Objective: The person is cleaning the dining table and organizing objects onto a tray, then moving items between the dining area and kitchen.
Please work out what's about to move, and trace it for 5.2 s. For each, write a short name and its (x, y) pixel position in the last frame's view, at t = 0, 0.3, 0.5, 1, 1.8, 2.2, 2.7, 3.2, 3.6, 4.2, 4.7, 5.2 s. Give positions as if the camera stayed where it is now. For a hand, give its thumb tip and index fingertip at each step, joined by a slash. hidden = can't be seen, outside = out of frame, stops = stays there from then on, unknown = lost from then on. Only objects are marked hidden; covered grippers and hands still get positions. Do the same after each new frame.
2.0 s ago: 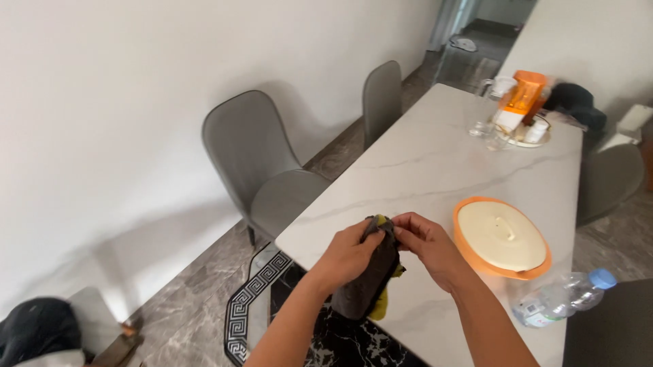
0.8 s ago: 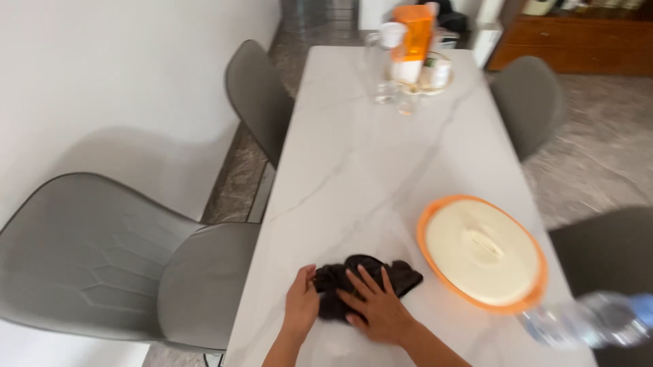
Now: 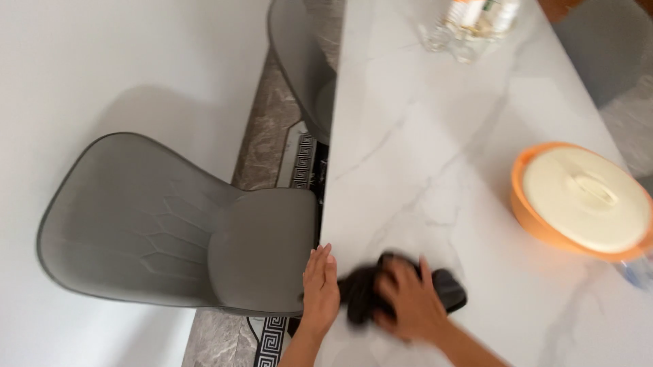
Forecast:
dark grey and yellow cleaning cloth: (400, 290) (419, 302) (545, 330) outside (535, 307) (381, 317) (554, 310) (594, 305) (458, 282) (414, 205) (446, 200) (449, 231)
clear water bottle with blue cap: (639, 269) (639, 269) (639, 269) (639, 269) (502, 254) (353, 253) (507, 266) (531, 289) (416, 307) (392, 224) (407, 216) (407, 216)
left hand: (331, 258)/(328, 247) (393, 272)/(386, 254) (474, 305)/(469, 282) outside (532, 279)/(500, 225) (376, 271)/(346, 230) (534, 287)/(494, 241) (559, 306)/(509, 263) (441, 310)/(389, 284) (410, 222)/(367, 210) (414, 232)/(353, 233) (534, 227)/(529, 237)
right hand: (378, 330)/(370, 292) (379, 313)/(385, 273) (501, 319)/(517, 289) (578, 358)/(594, 321) (464, 296)/(483, 266) (321, 349)/(325, 305) (495, 318)/(504, 278) (532, 295)/(556, 265) (414, 315)/(413, 271) (382, 233)/(376, 201) (416, 206)/(423, 181) (444, 251)/(446, 221)

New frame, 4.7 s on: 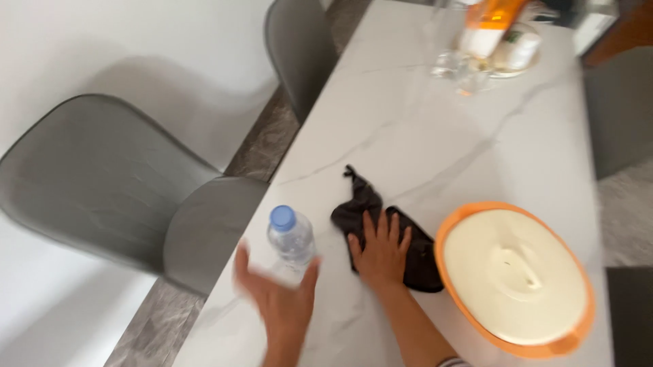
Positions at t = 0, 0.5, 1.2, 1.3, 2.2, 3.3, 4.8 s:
dark grey and yellow cleaning cloth: (386, 239) (378, 272) (506, 273) (549, 264) (526, 174) (517, 344) (472, 309)
clear water bottle with blue cap: (292, 238) (292, 238) (292, 238) (292, 238) (292, 238) (292, 238) (365, 309)
orange bowl with cream lid: (514, 277) (513, 282) (500, 176) (488, 167) (430, 177) (465, 204) (465, 204)
left hand: (315, 262)/(241, 247) (458, 294)/(453, 303) (429, 201)/(432, 211) (416, 193)/(419, 205) (358, 227)/(368, 231) (400, 237)/(403, 242) (394, 318)/(358, 294)
right hand: (352, 237)/(370, 213) (365, 290)/(378, 261) (457, 267)/(468, 240) (500, 252)/(517, 229) (489, 172)/(505, 154) (454, 350)/(481, 315) (439, 313)/(442, 289)

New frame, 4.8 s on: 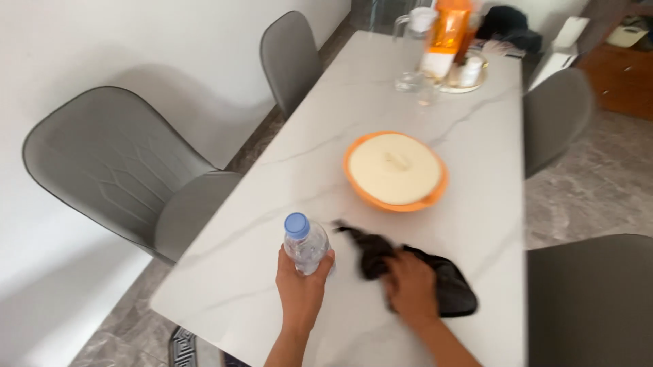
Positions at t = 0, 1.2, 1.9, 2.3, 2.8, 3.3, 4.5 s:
dark grey and yellow cleaning cloth: (413, 273) (384, 273) outside outside outside outside (439, 302)
clear water bottle with blue cap: (305, 244) (291, 283) outside hidden outside outside hidden
orange bowl with cream lid: (395, 170) (338, 232) outside outside outside outside hidden
left hand: (330, 255)/(305, 240) (317, 280)/(279, 269) outside outside outside outside (459, 297)/(442, 286)
right hand: (386, 277)/(389, 257) (380, 249)/(371, 235) outside outside outside outside (476, 362)/(451, 317)

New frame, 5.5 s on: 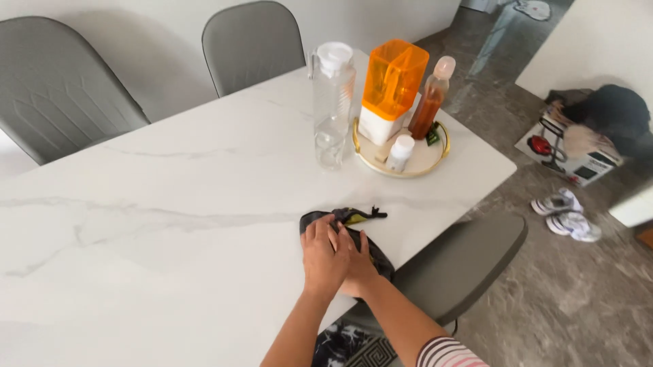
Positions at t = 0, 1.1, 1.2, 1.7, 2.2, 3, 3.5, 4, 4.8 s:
dark grey and yellow cleaning cloth: (349, 247) (397, 201) stops
small glass mug: (329, 149) (321, 150) (319, 150) (318, 145) (403, 103) (406, 108) (390, 113) (375, 120) (360, 129)
clear pitcher with white lid: (333, 97) (333, 97) (333, 97) (343, 70) (487, 37) (453, 100) (444, 108) (448, 87) (448, 87)
small white pill bottle: (400, 153) (400, 153) (400, 153) (400, 153) (400, 153) (400, 153) (400, 153) (400, 153) (366, 120)
left hand: (342, 233)/(331, 218) (324, 172)/(334, 182) (321, 173)/(331, 182) (319, 174)/(330, 185) (389, 135)/(400, 149) (389, 141)/(400, 157) (376, 147)/(386, 161) (364, 155)/(374, 169) (351, 165)/(362, 179)
right hand: (316, 278)/(316, 234) (327, 96)/(354, 50) (319, 90)/(349, 43) (325, 70)/(350, 37) (482, 18)/outside (437, 99)/(480, 77) (426, 108)/(468, 85) (412, 126)/(418, 99) (365, 132)/(358, 118)

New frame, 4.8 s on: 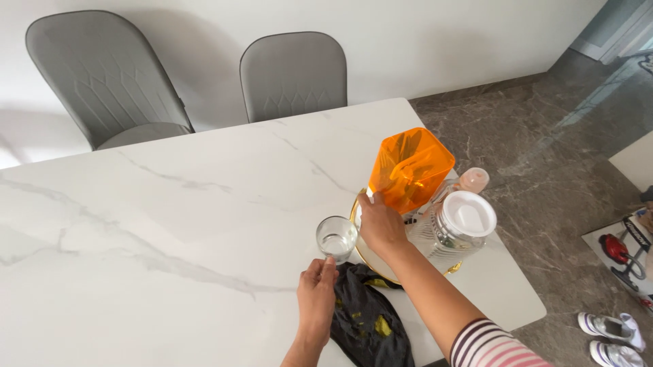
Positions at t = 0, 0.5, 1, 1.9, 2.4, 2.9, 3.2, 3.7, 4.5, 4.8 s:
dark grey and yellow cleaning cloth: (369, 318) (369, 318) (369, 318) (369, 318) (369, 318) (344, 285) (366, 308) (438, 320) (336, 277) (319, 262)
small glass mug: (337, 238) (344, 245) (347, 246) (385, 254) (386, 252) (387, 251) (387, 251) (387, 251) (236, 261) (203, 279)
clear pitcher with white lid: (453, 227) (453, 227) (453, 227) (453, 227) (453, 227) (453, 227) (453, 227) (453, 227) (258, 212) (220, 226)
small white pill bottle: (364, 209) (368, 216) (368, 216) (368, 216) (368, 216) (368, 216) (368, 216) (368, 216) (201, 245) (158, 262)
small beige box: hidden hidden (390, 219) (395, 210) (392, 220) (392, 220) (392, 220) (392, 220) (221, 232) (179, 251)
round gold-rimmed tray: (404, 243) (404, 243) (404, 243) (404, 243) (404, 243) (404, 243) (404, 243) (398, 240) (245, 239) (213, 251)
orange and white utensil holder: (409, 172) (409, 172) (409, 172) (409, 172) (409, 172) (409, 172) (409, 172) (409, 172) (190, 185) (137, 196)
brown sauce bottle with pink cap: (468, 183) (468, 183) (468, 183) (468, 183) (468, 183) (468, 183) (468, 183) (468, 183) (247, 162) (216, 186)
left hand: (329, 258)/(338, 276) (336, 264)/(344, 283) (339, 263)/(344, 280) (379, 269)/(377, 278) (364, 272)/(362, 267) (307, 248)/(310, 245) (345, 226)/(335, 216) (340, 229)/(336, 229) (198, 263)/(196, 267) (166, 292)/(156, 291)
right hand: (365, 216)/(364, 196) (380, 244)/(377, 233) (390, 235)/(388, 219) (386, 223)/(398, 209) (381, 245)/(383, 226) (311, 288)/(314, 260) (337, 321)/(328, 289) (423, 344)/(408, 318) (310, 289)/(303, 263) (292, 269)/(289, 247)

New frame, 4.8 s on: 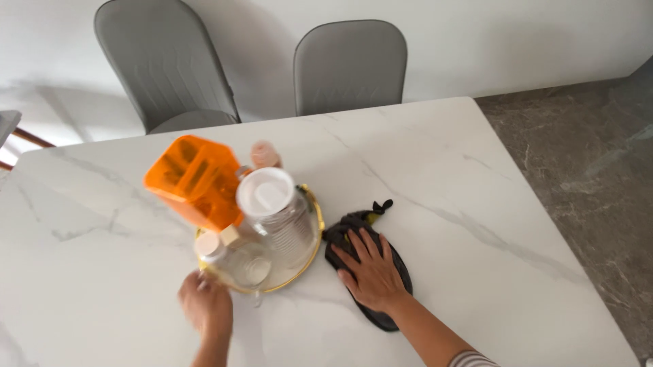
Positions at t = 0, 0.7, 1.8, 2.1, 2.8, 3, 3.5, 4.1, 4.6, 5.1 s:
dark grey and yellow cleaning cloth: (367, 267) (478, 216) (393, 275) (361, 185) (462, 140) (504, 234) (485, 271) (382, 191) (367, 241) (343, 212)
left hand: (210, 278)/(200, 276) (442, 216)/(431, 200) (418, 254)/(397, 241) (394, 183)/(372, 173) (445, 216)/(423, 205) (469, 257)/(445, 244) (475, 286)/(448, 268) (384, 240)/(362, 226) (285, 294)/(291, 293) (216, 300)/(221, 297)
right hand: (338, 271)/(335, 247) (459, 205)/(466, 187) (402, 326)/(382, 280) (368, 211)/(351, 186) (459, 172)/(454, 148) (493, 268)/(477, 230) (480, 317)/(465, 270) (362, 216)/(358, 187) (350, 263)/(345, 238) (315, 214)/(326, 199)

